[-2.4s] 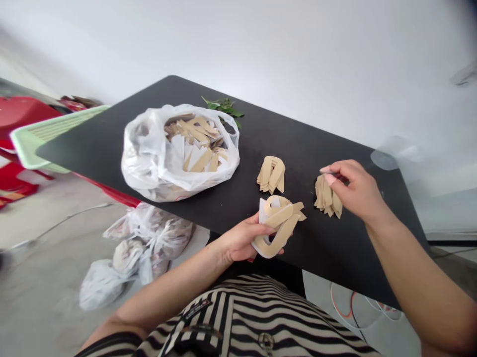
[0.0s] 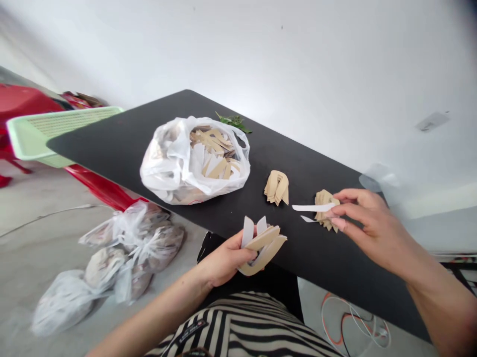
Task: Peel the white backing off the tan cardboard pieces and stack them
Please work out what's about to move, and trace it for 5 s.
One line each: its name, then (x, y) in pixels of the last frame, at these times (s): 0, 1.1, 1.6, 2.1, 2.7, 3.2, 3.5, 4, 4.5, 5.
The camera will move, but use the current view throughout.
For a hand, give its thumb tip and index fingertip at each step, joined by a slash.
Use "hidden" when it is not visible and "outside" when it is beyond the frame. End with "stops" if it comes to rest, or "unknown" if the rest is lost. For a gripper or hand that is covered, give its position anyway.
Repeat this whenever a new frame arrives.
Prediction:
bunch of tan and white U-shaped cardboard pieces: (261, 247) (258, 226) (262, 196) (264, 194) (269, 187) (269, 189) (264, 191) (265, 209) (270, 217) (286, 224)
U-shaped tan cardboard piece with white back: (316, 211) (277, 185) stops
U-shaped tan cardboard piece with white back: hidden hidden hidden hidden hidden hidden hidden (268, 209) (272, 214) (309, 211)
left hand: (261, 257)/(266, 233) (259, 230)/(262, 220) (265, 198)/(267, 191) (269, 196)/(271, 191) (275, 190)/(279, 182) (276, 190)/(279, 178) (266, 190)/(271, 182) (263, 200)/(279, 198) (267, 206)/(286, 206) (282, 209)/(297, 210)
right hand: (335, 218)/(328, 216) (283, 167)/(282, 166) (287, 183)/(290, 181) (290, 183)/(290, 184) (286, 176)/(280, 171) (279, 183)/(272, 177) (280, 180)/(275, 170) (273, 233)/(271, 220) (281, 241)/(274, 231) (331, 212)/(329, 208)

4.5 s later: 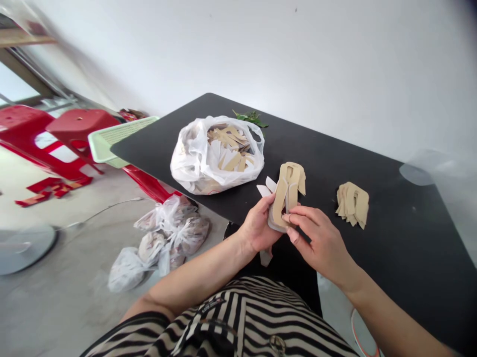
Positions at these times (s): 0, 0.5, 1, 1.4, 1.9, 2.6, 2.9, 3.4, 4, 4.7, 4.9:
bunch of tan and white U-shaped cardboard pieces: (280, 205) (298, 214) (302, 211) (289, 208) (295, 218) (274, 211) (280, 218) (289, 209) (282, 210) (279, 218) (285, 208)
U-shaped tan cardboard piece with white back: (285, 204) (325, 203) (354, 199) stops
U-shaped tan cardboard piece with white back: hidden hidden (303, 209) (292, 205) (292, 191) (292, 177) stops
left hand: (278, 195)/(297, 195) (293, 198)/(310, 200) (307, 210)/(313, 206) (295, 208)/(301, 205) (306, 223)/(310, 215) (274, 207)/(288, 202) (285, 217)/(301, 215) (273, 205)/(283, 195) (270, 200)/(286, 199) (284, 213)/(288, 203) (290, 212)/(292, 199)
right hand: (291, 229)/(284, 219) (347, 201)/(345, 197) (319, 228)/(312, 218) (291, 231)/(294, 217) (308, 226)/(292, 223) (296, 163)/(299, 162) (287, 203)/(273, 183) (297, 208)/(304, 208) (291, 215)/(292, 199) (287, 211)/(280, 197) (284, 210)/(291, 200)

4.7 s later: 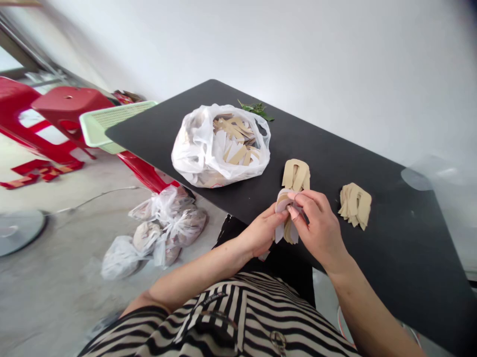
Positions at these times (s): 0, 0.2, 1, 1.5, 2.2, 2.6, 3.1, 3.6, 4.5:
bunch of tan and white U-shaped cardboard pieces: (286, 216) (292, 206) (299, 211) (309, 216) (305, 222) (297, 217) (293, 212) (288, 218) (298, 215)
U-shaped tan cardboard piece with white back: hidden hidden (350, 221) (364, 201) (357, 203) stops
U-shaped tan cardboard piece with white back: hidden hidden hidden hidden hidden hidden hidden (303, 225) (363, 218)
left hand: (292, 211)/(295, 201) (297, 210)/(299, 197) (298, 202)/(301, 197) (307, 201)/(313, 203) (310, 219)/(312, 207) (303, 225)/(305, 203) (296, 225)/(299, 197) (288, 214)/(292, 204) (295, 204)/(296, 199)
right hand: (295, 209)/(289, 195) (291, 208)/(299, 198) (380, 218)/(382, 212) (373, 186)/(371, 186) (313, 211)/(307, 200) (300, 214)/(305, 208) (295, 213)/(302, 208) (321, 224)/(316, 216) (404, 206)/(401, 200)

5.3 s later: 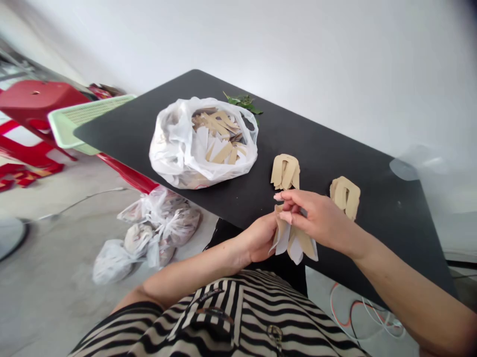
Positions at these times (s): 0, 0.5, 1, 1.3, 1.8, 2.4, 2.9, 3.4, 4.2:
bunch of tan and white U-shaped cardboard pieces: (292, 234) (284, 231) (278, 226) (274, 216) (273, 213) (252, 203) stops
U-shaped tan cardboard piece with white back: (294, 231) (283, 229) (283, 172) stops
left hand: (293, 212)/(303, 212) (290, 210)/(301, 212) (277, 211)/(288, 210) (273, 203)/(282, 200) (275, 203)/(270, 188) (283, 226)/(290, 216) (285, 239)/(284, 240) (270, 240)/(268, 244) (280, 303)/(277, 286)
right hand: (285, 215)/(277, 199) (283, 208)/(275, 204) (287, 158)/(286, 156) (300, 155)/(297, 152) (309, 206)/(308, 203) (300, 217)/(309, 207) (287, 227)/(293, 212) (272, 242)/(274, 212) (272, 304)/(266, 229)

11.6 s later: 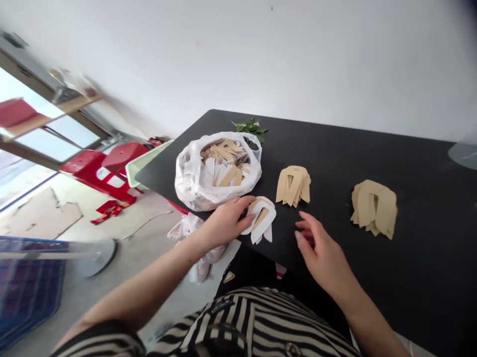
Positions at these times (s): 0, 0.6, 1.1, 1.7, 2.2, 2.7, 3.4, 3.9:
bunch of tan and white U-shaped cardboard pieces: (259, 218) (263, 219) (264, 227) (263, 229) (230, 244) (229, 267) (233, 262) (243, 242)
U-shaped cardboard piece with white face: hidden hidden hidden hidden (265, 232) (265, 244) (245, 254) (249, 228)
left hand: (255, 214)/(257, 199) (265, 211)/(259, 201) (262, 213)/(264, 206) (259, 212)/(263, 198) (229, 228)/(230, 216) (226, 255)/(227, 249) (228, 257)/(230, 250) (239, 248)/(244, 237)
right hand: (300, 234)/(300, 215) (280, 225)/(278, 212) (287, 222)/(286, 211) (285, 229)/(283, 217) (271, 229)/(274, 224) (261, 228)/(261, 224) (248, 238)/(249, 231) (250, 253)/(249, 244)

